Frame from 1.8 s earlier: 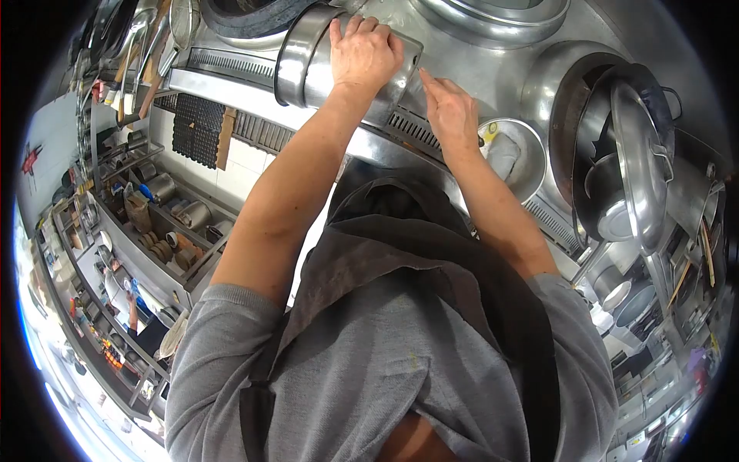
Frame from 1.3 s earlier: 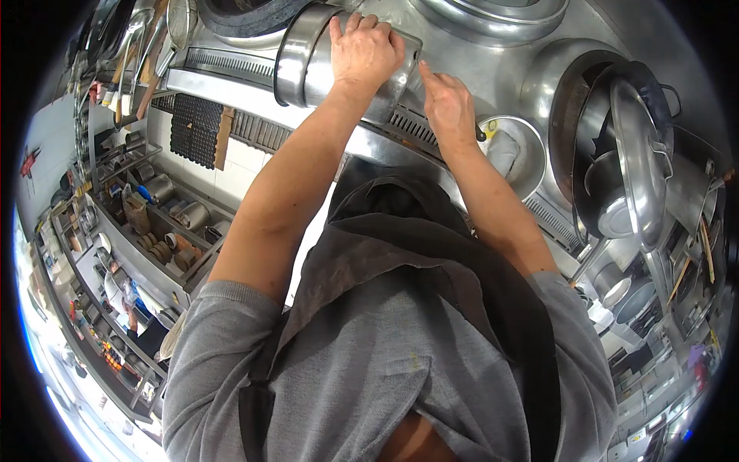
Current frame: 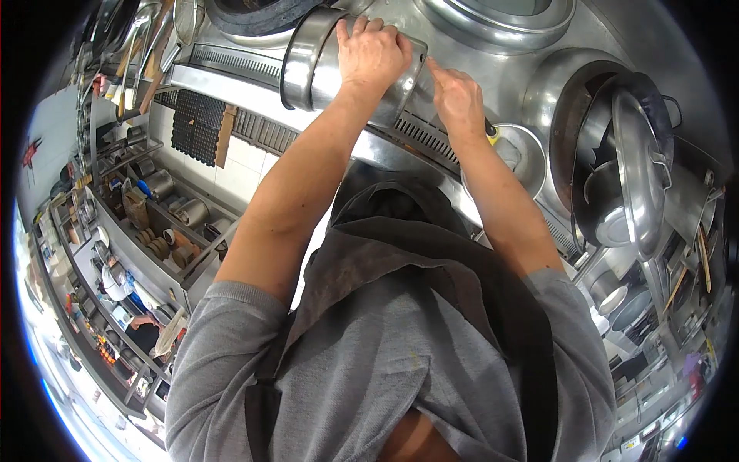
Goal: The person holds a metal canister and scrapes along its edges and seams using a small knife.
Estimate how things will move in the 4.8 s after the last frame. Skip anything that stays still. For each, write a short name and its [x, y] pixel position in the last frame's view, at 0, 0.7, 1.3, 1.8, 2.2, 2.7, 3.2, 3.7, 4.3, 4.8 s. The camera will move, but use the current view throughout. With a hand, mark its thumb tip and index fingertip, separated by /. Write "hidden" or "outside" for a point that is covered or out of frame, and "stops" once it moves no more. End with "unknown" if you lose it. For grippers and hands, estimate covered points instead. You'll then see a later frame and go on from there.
small black-handled knife: [427, 61] [427, 62] [427, 61] [460, 58] [467, 89] [437, 88] [444, 91] [440, 80] stops
right hand: [440, 77]/[430, 58] [436, 74]/[427, 58] [433, 76]/[426, 59] [443, 66]/[450, 51] [448, 100]/[455, 87] [443, 110]/[439, 88] [449, 103]/[442, 83] [452, 101]/[442, 80] [448, 103]/[440, 84] [445, 98]/[440, 80]

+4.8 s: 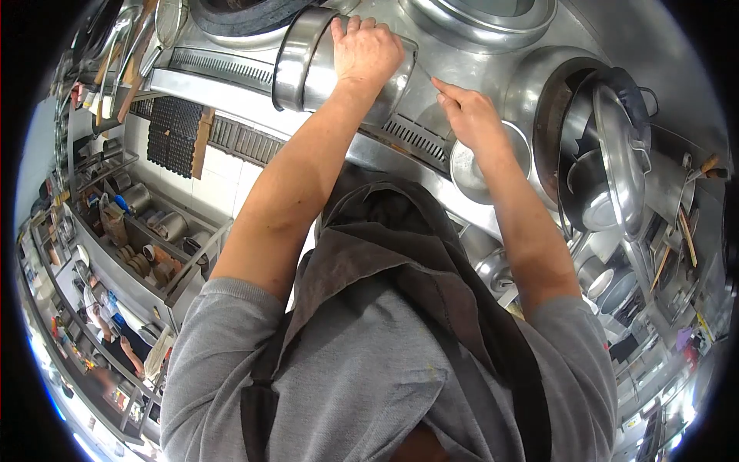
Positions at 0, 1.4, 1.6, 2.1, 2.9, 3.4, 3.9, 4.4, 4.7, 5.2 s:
small black-handled knife: [432, 80] [429, 86] [427, 84] [430, 83] [429, 84] [424, 95] [428, 83] [422, 96] stops
right hand: [440, 95]/[433, 78] [438, 106]/[432, 88] [436, 105]/[429, 87] [439, 102]/[434, 84] [435, 94]/[431, 83] [432, 113]/[427, 96] [430, 92]/[427, 77] [432, 118]/[428, 100] [430, 117]/[427, 98] [435, 112]/[427, 94]

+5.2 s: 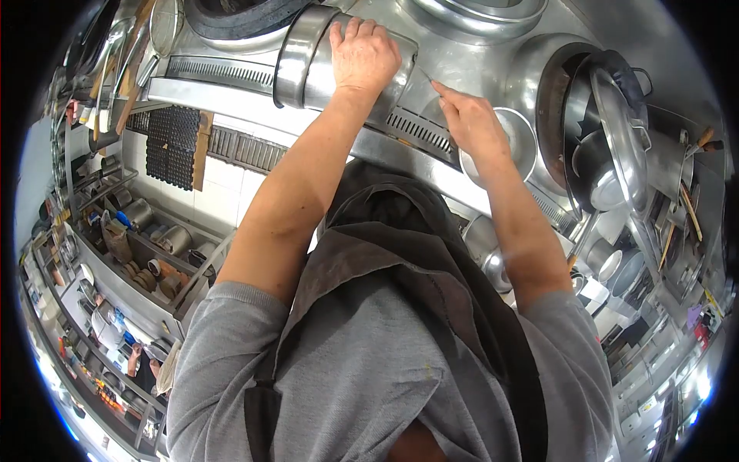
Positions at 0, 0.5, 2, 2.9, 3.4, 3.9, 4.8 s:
right hand: [444, 100]/[434, 83] [448, 95]/[436, 79] [434, 101]/[426, 87] [433, 113]/[428, 95] [443, 93]/[438, 80] [437, 112]/[431, 93] [442, 113]/[432, 93]

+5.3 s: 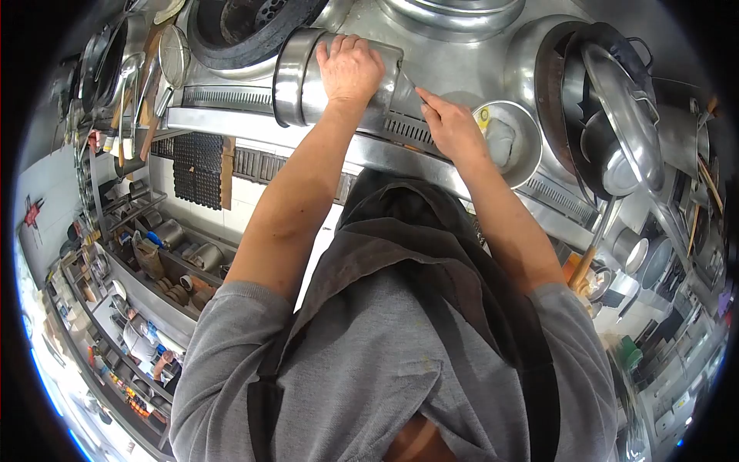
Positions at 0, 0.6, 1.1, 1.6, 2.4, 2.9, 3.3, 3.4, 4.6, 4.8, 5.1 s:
small black-handled knife: [415, 88] [416, 89] [415, 76] [413, 95] [410, 99] [406, 75] [428, 113] [445, 90] outside [501, 34] [461, 83]
left hand: [369, 48]/[363, 45] [365, 48]/[363, 42] [365, 54]/[362, 45] [365, 52]/[362, 45] [362, 58]/[360, 48] [364, 59]/[361, 49] [364, 60]/[362, 48] [364, 61]/[361, 48] [361, 76]/[353, 60] [363, 74]/[352, 58] [353, 67]/[354, 51]
right hand: [424, 107]/[419, 88] [425, 105]/[418, 90] [422, 89]/[417, 74] [423, 114]/[417, 96] [419, 122]/[414, 104] [412, 96]/[409, 77] [436, 120]/[432, 105] [447, 99]/[443, 75] outside [498, 48]/[502, 27] [466, 96]/[466, 80]

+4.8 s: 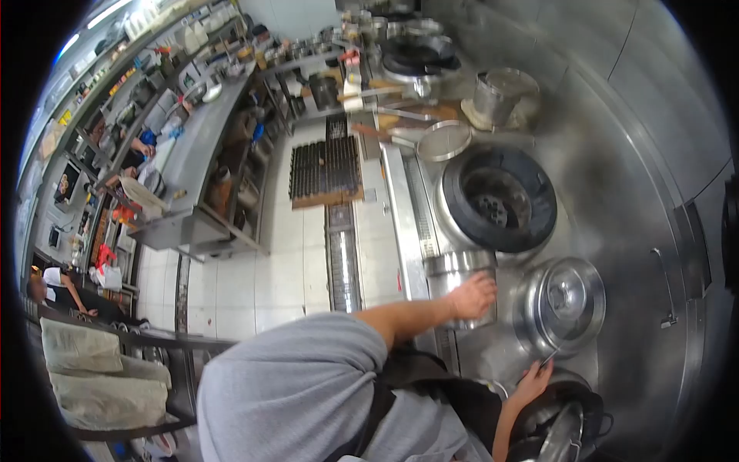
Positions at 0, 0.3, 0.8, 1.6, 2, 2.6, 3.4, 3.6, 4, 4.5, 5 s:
small black-handled knife: [546, 360] [498, 361] [499, 346] [481, 359] [479, 368] [478, 360] [494, 346] [496, 342] [497, 341] [510, 333] [493, 343]
left hand: [485, 309]/[491, 297] [489, 303]/[498, 297] [295, 278]/[295, 273] [176, 203]/[209, 229] [218, 201]/[256, 211] [478, 314]/[485, 306] [499, 311]/[504, 303] stops
right hand: [537, 365]/[550, 358] [491, 370]/[501, 363] [495, 345]/[502, 346] [473, 364]/[485, 361] [471, 369]/[482, 365] [470, 365]/[480, 360] [486, 357]/[493, 348] [488, 354]/[494, 346] [492, 355]/[496, 346] [506, 340]/[509, 334] [486, 355]/[491, 345]

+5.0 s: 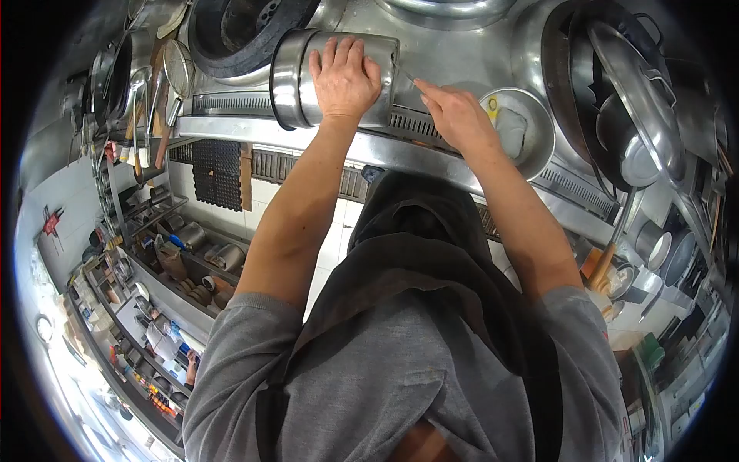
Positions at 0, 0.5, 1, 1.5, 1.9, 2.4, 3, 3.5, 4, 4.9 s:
right hand: [425, 99]/[417, 82] [418, 80]/[411, 67] [425, 99]/[418, 83] [426, 97]/[417, 82] [429, 93]/[417, 77] [426, 94]/[417, 78] [426, 96]/[416, 80] [423, 93]/[413, 78] [417, 87]/[410, 75] [425, 93]/[417, 79]

